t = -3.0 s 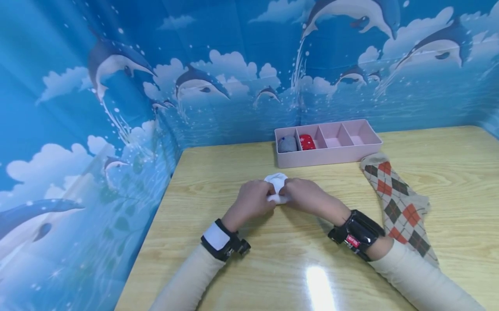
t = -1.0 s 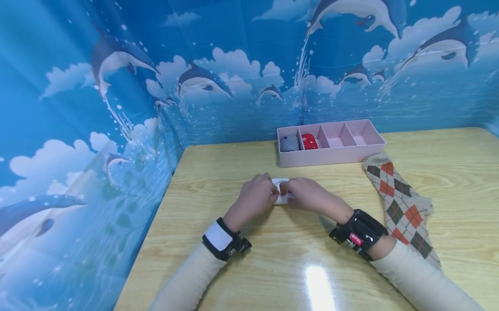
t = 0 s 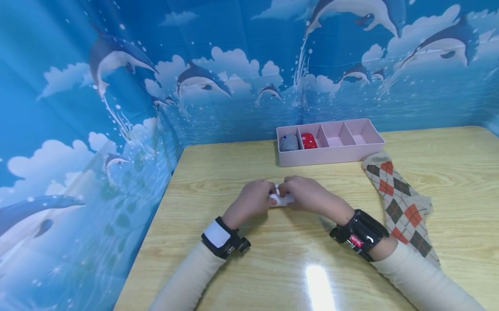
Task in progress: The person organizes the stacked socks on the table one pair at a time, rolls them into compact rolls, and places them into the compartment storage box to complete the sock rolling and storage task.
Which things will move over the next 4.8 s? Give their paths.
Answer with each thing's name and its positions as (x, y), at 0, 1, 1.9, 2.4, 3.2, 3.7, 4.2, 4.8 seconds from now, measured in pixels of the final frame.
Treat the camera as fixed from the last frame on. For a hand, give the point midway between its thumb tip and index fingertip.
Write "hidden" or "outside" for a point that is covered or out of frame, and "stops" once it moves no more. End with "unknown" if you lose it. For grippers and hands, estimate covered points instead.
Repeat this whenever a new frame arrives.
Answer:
white socks: (281, 198) (280, 198) (280, 199) (279, 197) (278, 197) (278, 195) (291, 169) (337, 117)
left hand: (275, 199) (276, 199) (279, 201) (277, 198) (276, 197) (277, 200) (293, 170) (279, 140)
right hand: (284, 202) (282, 195) (283, 201) (281, 194) (281, 202) (281, 201) (295, 171) (341, 122)

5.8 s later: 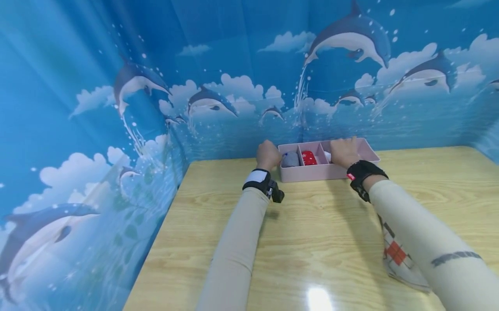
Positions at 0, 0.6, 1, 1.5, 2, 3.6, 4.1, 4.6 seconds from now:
beige argyle socks: (391, 240) (391, 240) (391, 240) (391, 240) (391, 240) (369, 225) (355, 223) (352, 221)
left hand: (278, 158) (280, 156) (279, 155) (281, 153) (347, 184) (365, 282) (344, 283) (351, 272)
right hand: (333, 157) (334, 159) (331, 161) (339, 158) (370, 194) unknown

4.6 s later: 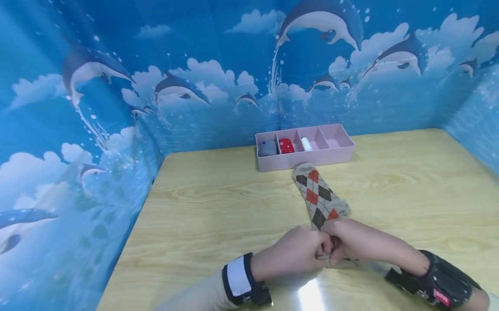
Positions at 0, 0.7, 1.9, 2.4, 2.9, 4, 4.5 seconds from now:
left hand: (324, 260) (329, 257) (318, 256) (325, 250) (326, 241) (319, 247) (321, 240)
right hand: (328, 259) (333, 260) (338, 259) (338, 253) (333, 238) (334, 242) (333, 237)

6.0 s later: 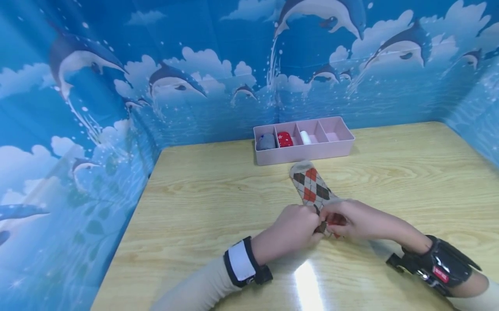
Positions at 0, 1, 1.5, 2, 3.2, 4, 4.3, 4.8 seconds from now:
left hand: (316, 233) (310, 230) (311, 228) (309, 224) (313, 229) (313, 230) (313, 230) (316, 226)

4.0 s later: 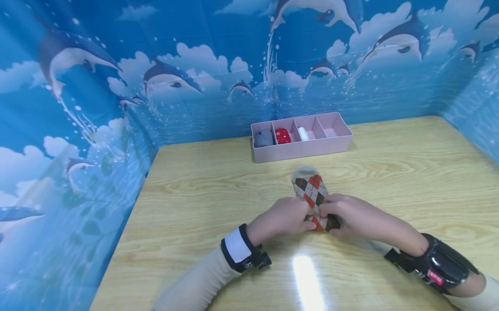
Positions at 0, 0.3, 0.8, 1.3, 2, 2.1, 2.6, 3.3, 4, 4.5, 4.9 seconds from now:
left hand: (311, 227) (312, 227) (314, 222) (312, 226) (312, 224) (313, 223) (315, 220) (314, 216) (312, 219) stops
right hand: (327, 228) (329, 227) (327, 224) (325, 220) (329, 226) (330, 225) (325, 221) (326, 224) (326, 218) (322, 217) (323, 214)

